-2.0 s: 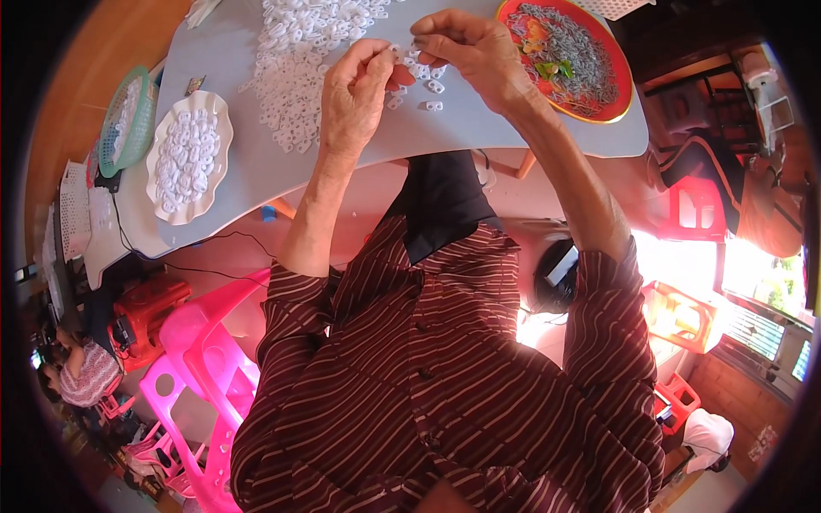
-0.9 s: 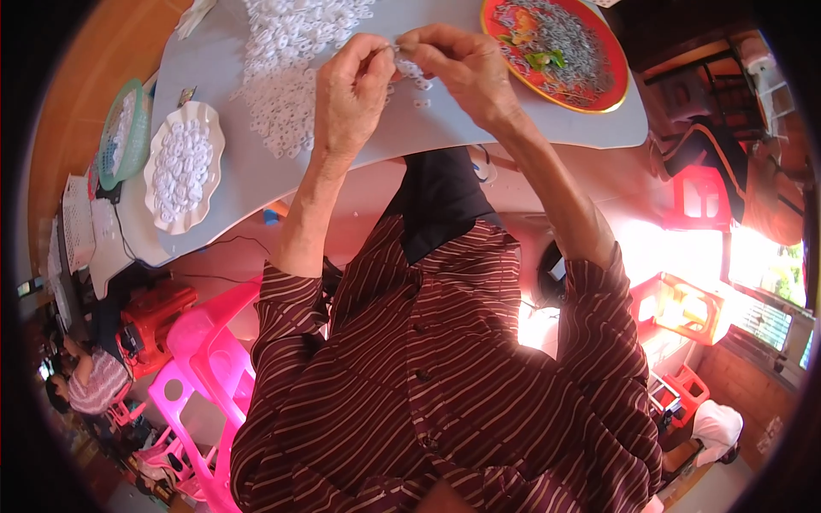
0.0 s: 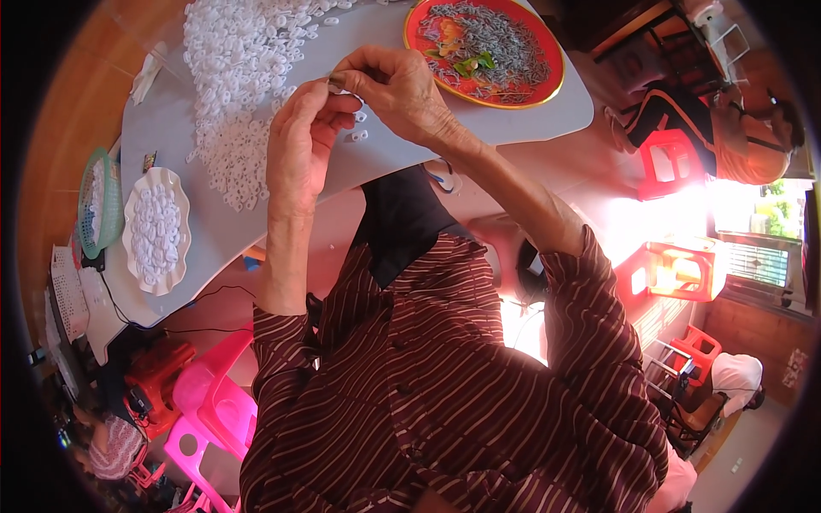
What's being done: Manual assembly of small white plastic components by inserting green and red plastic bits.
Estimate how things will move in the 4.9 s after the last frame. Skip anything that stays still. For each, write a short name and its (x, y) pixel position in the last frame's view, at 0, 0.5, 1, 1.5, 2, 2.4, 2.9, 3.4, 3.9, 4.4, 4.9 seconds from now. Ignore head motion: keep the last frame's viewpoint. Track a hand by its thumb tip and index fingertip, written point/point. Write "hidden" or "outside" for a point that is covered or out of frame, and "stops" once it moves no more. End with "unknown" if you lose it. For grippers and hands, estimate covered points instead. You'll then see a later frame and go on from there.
small white plastic plate with holes: (337, 90) (335, 90) (350, 94) (356, 97) (354, 102) stops
left hand: (321, 87)/(337, 80) (320, 90)/(337, 82) (336, 100)/(345, 92) (341, 101)/(346, 91) (344, 102)/(344, 91) (348, 104)/(347, 93) (349, 108)/(348, 97) (348, 108)/(353, 102) (346, 106)/(350, 104) (350, 106)/(353, 102) (349, 111)/(350, 110)
right hand: (339, 77)/(339, 76) (341, 76)/(332, 68) (462, 33)/(458, 29) (448, 39)/(453, 36) (451, 36)/(453, 27) (444, 30)/(438, 23) (445, 28)/(443, 25) (450, 28)/(439, 23) (449, 26)/(440, 25) (452, 31)/(450, 27) (447, 27)/(443, 20)

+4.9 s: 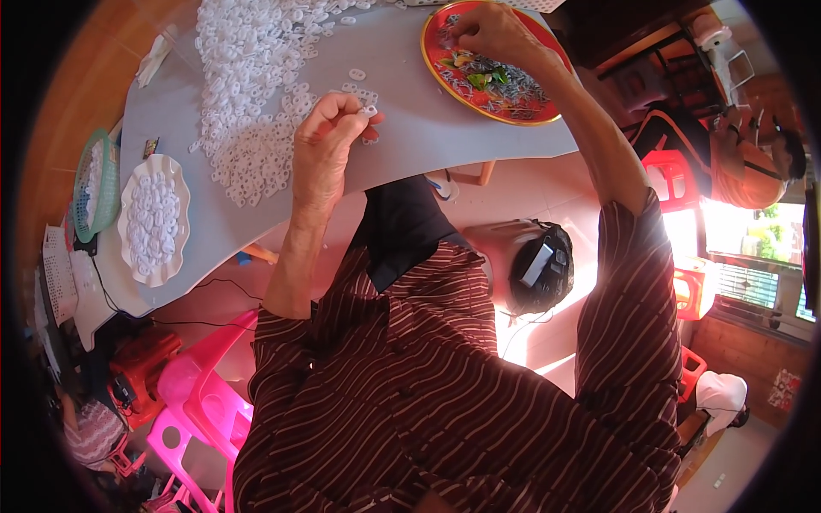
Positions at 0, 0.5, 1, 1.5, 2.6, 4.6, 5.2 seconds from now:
small white plastic plate with holes: (371, 110) (364, 109) (358, 112) (360, 113) (354, 114) (381, 88) (379, 89)
left hand: (360, 114)/(362, 113) (353, 111)/(358, 106) (348, 114)/(353, 109) (351, 113)/(358, 115) (352, 118)/(352, 116) (331, 84)/(335, 73) (353, 81)/(347, 69)
right hand: (462, 38)/(458, 30) (370, 91)/(366, 91) (364, 95)/(360, 98) (367, 96)/(362, 83) (356, 107)/(355, 109) (385, 88)/(380, 91) unknown

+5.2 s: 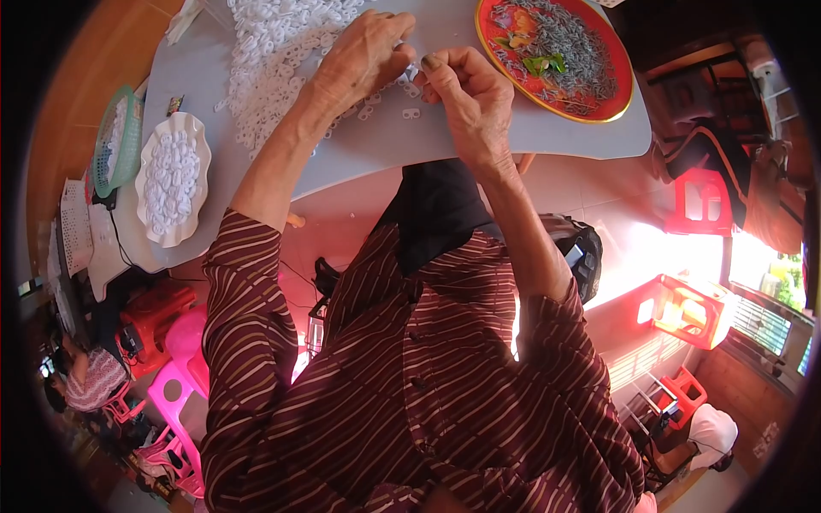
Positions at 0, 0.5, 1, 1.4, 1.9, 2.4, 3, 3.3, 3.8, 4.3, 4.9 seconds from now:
small white plastic plate with holes: (429, 61) (427, 61) (425, 62) (422, 63) (418, 64) (404, 76) (402, 75) (403, 76) (404, 74) (408, 86) (412, 80)
white oval plastic shell: hidden hidden hidden (422, 30) (401, 45) (405, 61) (405, 61) (406, 62) (404, 72) (407, 85) (412, 80)
left hand: (400, 49)/(394, 37) (396, 41)/(391, 34) (407, 40)/(398, 31) (419, 39)/(413, 43) (390, 54)/(389, 74) (391, 59)/(381, 70) (393, 59)/(395, 73) (391, 60)/(390, 71) (389, 62)/(382, 78) (391, 73)/(386, 95) (396, 74)/(401, 92)

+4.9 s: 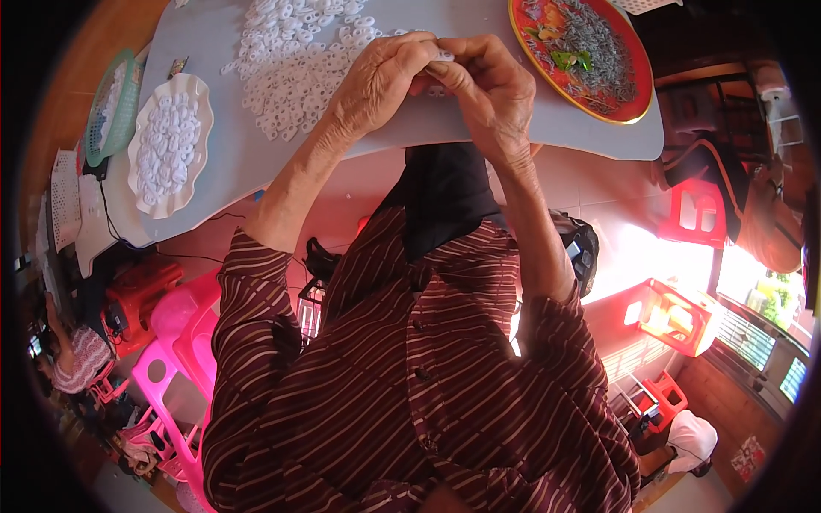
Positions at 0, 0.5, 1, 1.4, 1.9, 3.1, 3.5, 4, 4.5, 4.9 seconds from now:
small white plastic plate with holes: (444, 56) outside outside hidden hidden hidden hidden hidden hidden hidden
white oval plastic shell: (444, 56) outside outside hidden hidden hidden hidden hidden hidden hidden
small white plastic plate with holes: hidden hidden hidden hidden hidden hidden hidden hidden (413, 29) (391, 25)
left hand: (429, 48)/(429, 68) (413, 65)/(411, 70) (372, 59)/(382, 66) (394, 79)/(401, 85) (385, 98)/(393, 101) (403, 70)/(405, 67) (392, 72)/(396, 74) (336, 56)/(352, 55) (369, 59)/(376, 62) (390, 38)/(383, 34)
right hand: (438, 60)/(444, 55) outside outside outside outside outside outside (419, 11)/(415, 5) (420, 23)/(414, 18) (402, 24)/(390, 36)

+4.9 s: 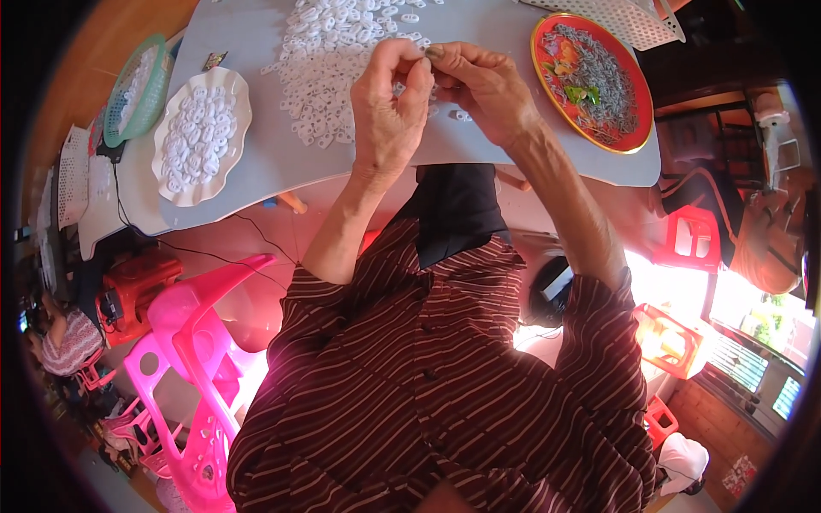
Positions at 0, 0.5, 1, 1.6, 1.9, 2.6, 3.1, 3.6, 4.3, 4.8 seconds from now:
small white plastic plate with holes: (426, 53) (428, 56) (430, 72) (437, 86) (431, 95) (419, 97) (425, 107) stops
left hand: (426, 64)/(419, 59) (426, 66)/(424, 66) (425, 78)/(427, 88) (428, 86)/(440, 90) (432, 100)/(436, 101) (420, 102)/(423, 101) (422, 110)/(421, 107) stops
right hand: (435, 52)/(423, 61) (447, 52)/(433, 62) (444, 68)/(435, 65) (450, 81)/(439, 79) (442, 81)/(437, 80) (462, 25)/(453, 18) (572, 54)/(569, 51) (560, 54)/(567, 56) (558, 50)/(564, 55) (559, 52)/(562, 48)

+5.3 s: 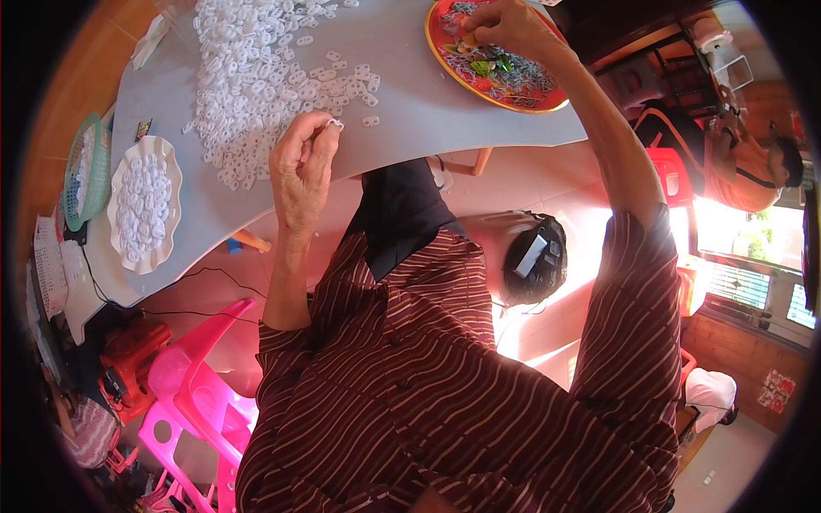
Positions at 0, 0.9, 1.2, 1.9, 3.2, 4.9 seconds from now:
small white plastic plate with holes: (336, 123) (333, 109) (347, 101) (348, 100) (351, 100) (362, 76)
left hand: (332, 129)/(330, 126) (332, 113)/(333, 113) (343, 105)/(344, 106) (350, 102)/(350, 104) (349, 105)/(352, 107) (331, 73)/(321, 66)
right hand: (475, 37)/(472, 25) (355, 84)/(352, 91) (358, 84)/(354, 94) (358, 84)/(356, 98) (359, 85)/(355, 95) (367, 75)/(361, 80)

